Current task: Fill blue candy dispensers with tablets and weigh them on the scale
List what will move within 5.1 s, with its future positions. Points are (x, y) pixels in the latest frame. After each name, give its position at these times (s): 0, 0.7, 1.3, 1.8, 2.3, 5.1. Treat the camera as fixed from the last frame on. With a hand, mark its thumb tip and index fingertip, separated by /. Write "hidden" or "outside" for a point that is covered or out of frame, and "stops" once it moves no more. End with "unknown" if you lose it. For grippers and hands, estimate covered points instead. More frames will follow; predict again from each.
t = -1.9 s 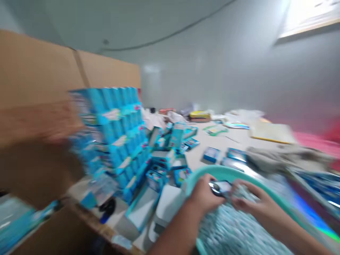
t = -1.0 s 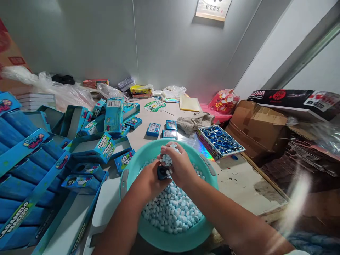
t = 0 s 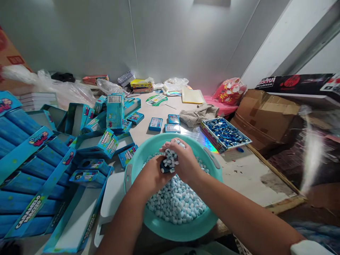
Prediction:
right hand: (166, 142)/(172, 146) (171, 139)/(174, 149) (170, 139)/(173, 150) (172, 138)/(172, 148) (168, 141)/(161, 147) unknown

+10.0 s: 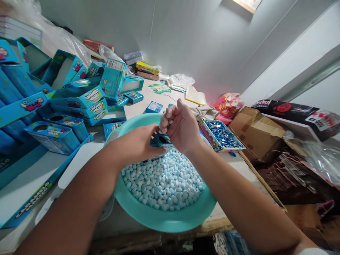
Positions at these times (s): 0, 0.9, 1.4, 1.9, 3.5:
blue candy dispenser: (159, 142) (160, 142) (159, 142) (156, 141) (81, 157)
left hand: (167, 150)/(166, 136) (166, 145)/(162, 137) (164, 142)/(157, 142) (164, 141)/(158, 140) (4, 220)/outside
right hand: (184, 87)/(170, 117) (182, 92)/(161, 121) (163, 113)/(161, 122) (162, 131)/(161, 135) unknown

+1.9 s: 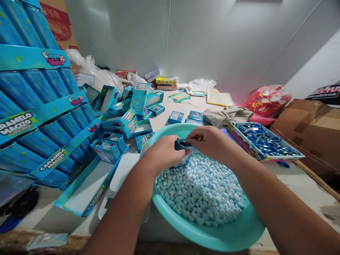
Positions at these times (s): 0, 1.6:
blue candy dispenser: (182, 150) (123, 164)
left hand: (191, 150)/(184, 149) (86, 208)/(50, 201)

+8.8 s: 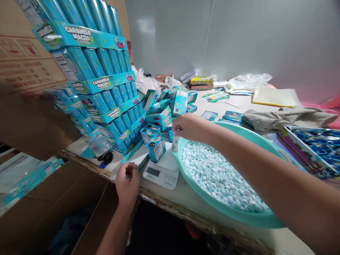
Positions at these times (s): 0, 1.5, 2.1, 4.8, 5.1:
blue candy dispenser: (172, 135) (172, 135) (172, 135) (169, 133) (175, 118)
left hand: (136, 165)/(135, 164) (136, 165)/(135, 165) (136, 166)/(134, 165) (152, 148)/(152, 151) (147, 146)/(149, 149)
right hand: (177, 133)/(176, 135) (168, 135)/(155, 134) (188, 133)/(182, 132) (164, 132)/(169, 130) (170, 124)/(172, 111)

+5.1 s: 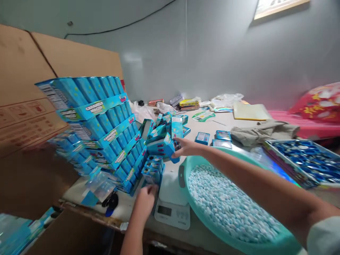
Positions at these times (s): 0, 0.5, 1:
blue candy dispenser: (176, 150) (203, 162) (199, 158)
left hand: (155, 184)/(156, 185) (215, 167)/(205, 159) (206, 163)/(200, 151)
right hand: (173, 158)/(172, 144) (219, 173)/(217, 151) unknown

